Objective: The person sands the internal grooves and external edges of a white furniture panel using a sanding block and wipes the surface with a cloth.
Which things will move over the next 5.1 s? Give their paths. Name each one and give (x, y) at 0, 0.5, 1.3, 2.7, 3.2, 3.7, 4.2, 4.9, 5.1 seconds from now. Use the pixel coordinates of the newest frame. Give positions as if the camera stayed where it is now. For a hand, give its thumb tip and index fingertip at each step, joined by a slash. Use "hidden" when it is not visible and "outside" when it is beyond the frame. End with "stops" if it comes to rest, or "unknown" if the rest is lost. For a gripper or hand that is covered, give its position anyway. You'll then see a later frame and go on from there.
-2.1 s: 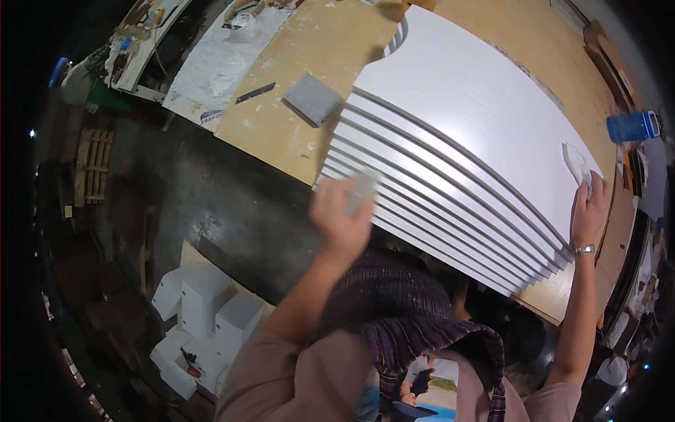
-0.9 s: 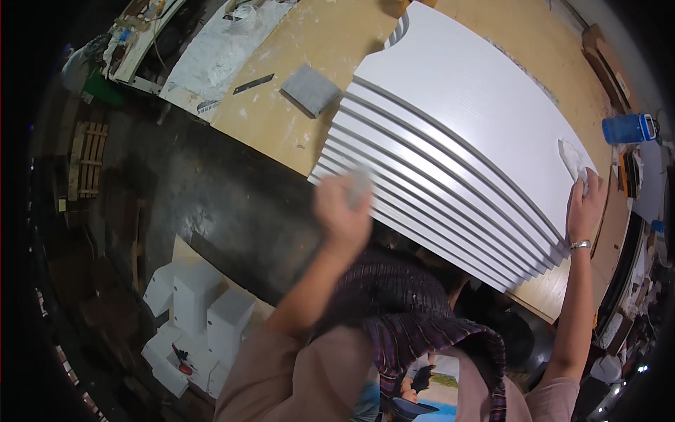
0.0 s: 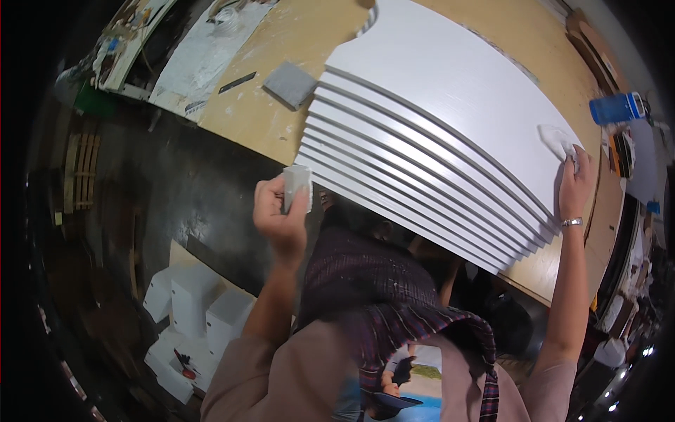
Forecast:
small gray sanding block: (297, 188) (240, 117) (208, 73) (234, 82) (306, 169) (369, 204) (406, 224) (496, 272) (496, 271)
white wiping cloth: (558, 142) (527, 190) (297, 140) (243, 165) (313, 273) (375, 286) (405, 283) (411, 301) (413, 300)
left hand: (302, 191)/(293, 179) (243, 120)/(234, 106) (207, 72)/(211, 60) (236, 82)/(241, 70) (297, 173)/(311, 163) (355, 205)/(376, 199) (392, 225)/(414, 220) (485, 274)/(491, 273) (485, 269)/(489, 267)
right hand: (570, 157)/(574, 145) (510, 209)/(530, 203) (308, 162)/(313, 138) (246, 184)/(241, 171) (319, 292)/(323, 284) (383, 302)/(387, 294) (414, 298)/(415, 290) (416, 316)/(420, 308) (417, 313)/(421, 306)

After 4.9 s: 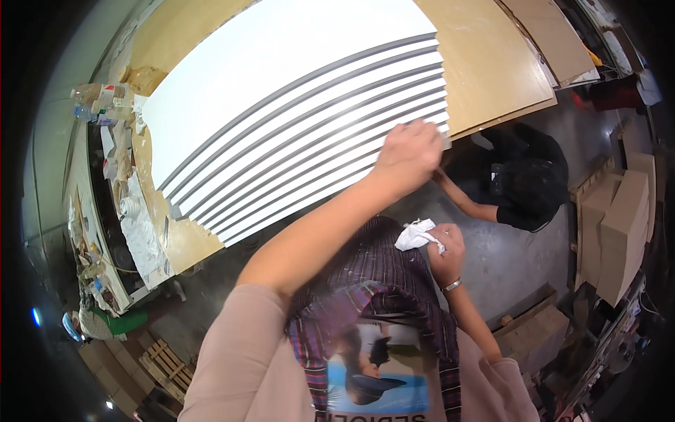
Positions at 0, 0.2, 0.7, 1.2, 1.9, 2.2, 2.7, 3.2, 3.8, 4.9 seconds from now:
small gray sanding block: (443, 140) (440, 141) (241, 235) (381, 178) (447, 146) (377, 178) (300, 217) (232, 264) (301, 220) (340, 199)
white wiping cloth: (418, 235) (418, 233) (418, 224) (404, 226) (427, 247) (422, 250) (417, 204) (376, 207) (444, 186) (409, 230)
left hand: (435, 154)/(438, 147) (428, 150)/(426, 145) (248, 240)/(238, 231) (375, 192)/(376, 180) (437, 158)/(439, 155) (373, 190)/(371, 175) (304, 224)/(294, 214) (239, 263)/(227, 261) (305, 226)/(292, 212) (334, 207)/(338, 191)
right hand: (435, 243)/(431, 234) (435, 239)/(431, 231) (435, 229)/(431, 221) (424, 229)/(418, 223) (442, 254)/(440, 245) (436, 256)/(434, 249) (439, 209)/(434, 199) (396, 209)/(390, 201) (454, 191)/(450, 186) (417, 234)/(414, 231)

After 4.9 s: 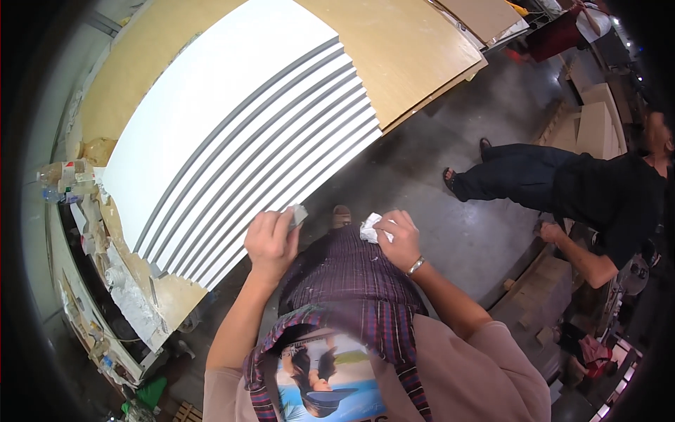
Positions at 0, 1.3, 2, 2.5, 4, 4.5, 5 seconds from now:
small gray sanding block: (296, 216) (180, 308) hidden hidden hidden hidden hidden
white wiping cloth: (373, 228) (401, 142) (284, 226) (258, 235) (371, 133) (367, 127) (367, 127)
left hand: (294, 225)/(292, 209) (184, 305)/(175, 304) (114, 246)/(107, 238) (181, 185)/(173, 147) (173, 188)/(167, 149) (173, 187)/(169, 147) unknown
right hand: (383, 229)/(378, 228) (399, 139)/(409, 130) (282, 223)/(285, 218) (263, 235)/(266, 229) (387, 136)/(387, 126) (374, 136)/(372, 124) (374, 135)/(372, 123)

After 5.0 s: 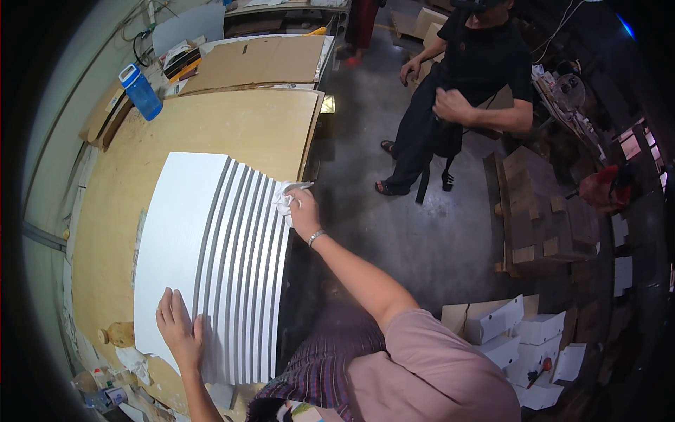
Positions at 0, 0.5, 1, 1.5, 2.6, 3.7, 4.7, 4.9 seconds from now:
white wiping cloth: (287, 198) (286, 198) (285, 199) (285, 199) (286, 201) (267, 219) (238, 244) (249, 367)
right hand: (295, 199)/(288, 194) (295, 200)/(288, 193) (294, 201)/(287, 195) (293, 200)/(286, 195) (291, 200)/(286, 194) (265, 227)/(264, 220) (243, 250)/(247, 238) (263, 371)/(251, 367)

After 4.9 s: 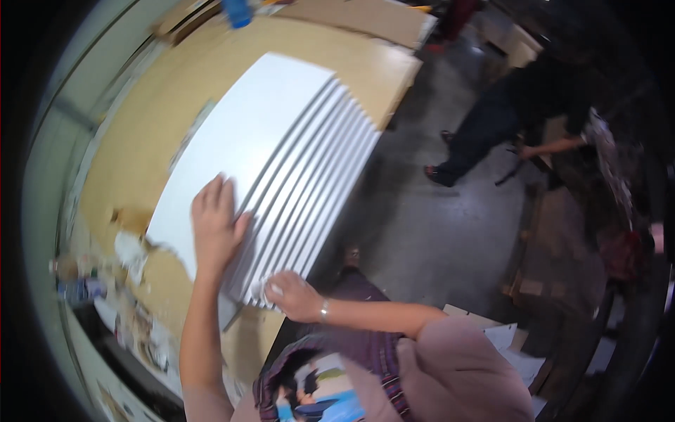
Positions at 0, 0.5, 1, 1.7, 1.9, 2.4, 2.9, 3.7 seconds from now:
white wiping cloth: (265, 290) (255, 315) (297, 276) (311, 192) (274, 278) (253, 290) (226, 281) (232, 332)
left hand: (243, 214)/(228, 182) (249, 211)/(233, 179) (298, 296)/(304, 268) (336, 204)/(338, 176) (290, 280)/(290, 262) (265, 300)/(258, 281) (247, 293)/(230, 270) (243, 337)/(233, 330)
right hand: (278, 299)/(267, 290) (283, 321)/(272, 318) (307, 264)/(300, 258) (373, 121)/(377, 109) (354, 113)/(356, 105) (349, 121)/(353, 118) (349, 94)/(347, 89) (324, 75)/(327, 82)

